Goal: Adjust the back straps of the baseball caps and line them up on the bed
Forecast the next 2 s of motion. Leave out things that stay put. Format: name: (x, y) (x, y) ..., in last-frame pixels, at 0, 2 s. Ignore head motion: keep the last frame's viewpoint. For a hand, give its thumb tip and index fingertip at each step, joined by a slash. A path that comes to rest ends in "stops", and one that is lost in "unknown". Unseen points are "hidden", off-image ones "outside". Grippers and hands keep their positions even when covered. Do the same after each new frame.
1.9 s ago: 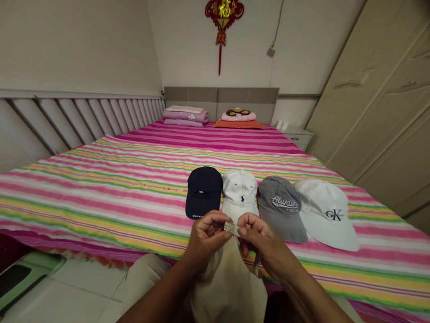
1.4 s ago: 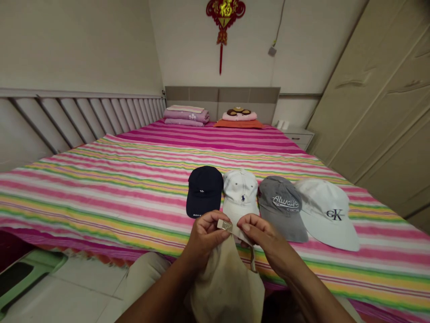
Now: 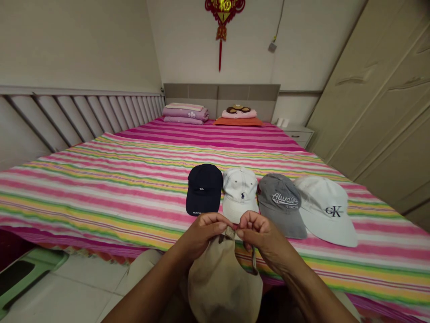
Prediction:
beige baseball cap: (224, 280) (236, 249)
left hand: (225, 223)/(232, 225) (197, 197)/(214, 210)

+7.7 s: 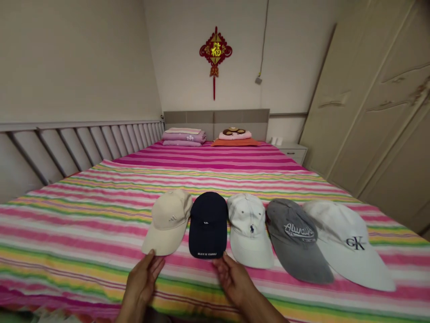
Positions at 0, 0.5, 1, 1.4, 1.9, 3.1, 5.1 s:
left hand: (155, 254)/(155, 253) (163, 252)/(162, 248) (166, 256)/(164, 251) (167, 262)/(166, 260) unknown
right hand: (223, 252)/(222, 259) (217, 253)/(219, 256) (219, 256)/(222, 260) (224, 269)/(226, 273) (262, 269)/(265, 277) (303, 282)/(305, 290) unknown

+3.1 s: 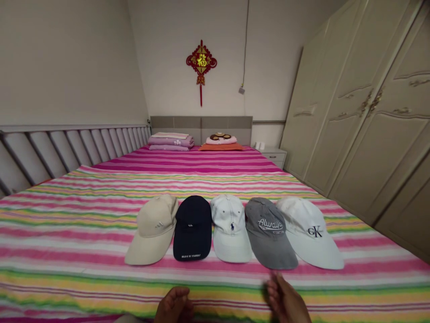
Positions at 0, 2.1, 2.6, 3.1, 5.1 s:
beige baseball cap: (153, 228) (153, 228) (153, 228) (153, 228) (195, 260)

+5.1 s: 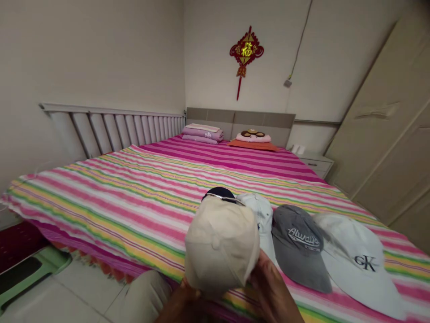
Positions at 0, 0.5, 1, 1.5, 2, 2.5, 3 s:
beige baseball cap: (222, 244) (236, 289) (245, 309) outside outside outside outside
right hand: (264, 260)/(244, 239) (271, 268)/(257, 249) (288, 297)/(264, 288) (257, 277)/(262, 288) (258, 272)/(263, 287) stops

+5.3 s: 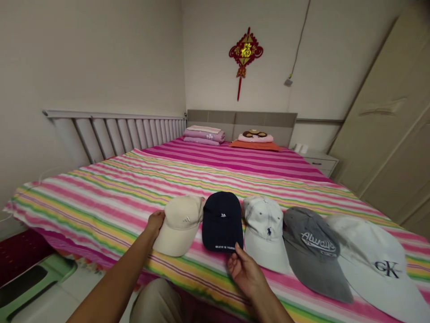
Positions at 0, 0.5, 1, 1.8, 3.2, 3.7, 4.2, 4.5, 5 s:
beige baseball cap: (179, 223) (200, 228) stops
navy baseball cap: (222, 221) (240, 238) (252, 299) outside (211, 257) (177, 217) (182, 219) stops
white cap with polo logo: (265, 231) (265, 231) (265, 231) (265, 231) (265, 231) (265, 231) (270, 227) (263, 238) (290, 305)
left hand: (167, 208)/(169, 213) (200, 216)/(208, 223) (237, 260)/(242, 263) (272, 294)/(266, 287) (192, 229)/(192, 226) (174, 199)/(173, 200) (173, 207)/(174, 204) (219, 236)/(233, 248) (244, 243)/(245, 241)
right hand: (233, 241)/(239, 248) (258, 293)/(251, 279) (306, 319)/(275, 281) (279, 284)/(282, 298) (271, 259)/(263, 244) (282, 283)/(276, 280) (282, 258)/(285, 259) (279, 271)/(273, 265) (336, 322)/(291, 295)

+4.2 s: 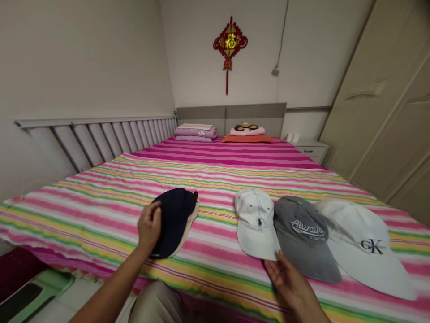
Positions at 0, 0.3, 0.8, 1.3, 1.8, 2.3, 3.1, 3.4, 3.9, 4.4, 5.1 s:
white cap with polo logo: (256, 222) (247, 235) (270, 316) hidden hidden hidden outside outside outside (264, 308) (168, 181)
left hand: (161, 211)/(163, 207) (209, 234)/(225, 244) (230, 241)/(232, 238) (244, 270)/(251, 271) (257, 278)/(256, 273) (257, 279)/(255, 274) (249, 269)/(245, 277) (240, 265)/(239, 268) (232, 251)/(236, 251) (215, 321)/(221, 302) (141, 200)/(146, 189)
right hand: (273, 249)/(276, 250) (269, 263)/(264, 258) (319, 308)/(279, 286) (276, 274)/(277, 282) (281, 271)/(285, 288) (279, 270)/(284, 286) (269, 269)/(277, 283) (276, 253)/(285, 267) (268, 291)/(264, 271) (283, 237)/(289, 235) (294, 265)/(295, 261)

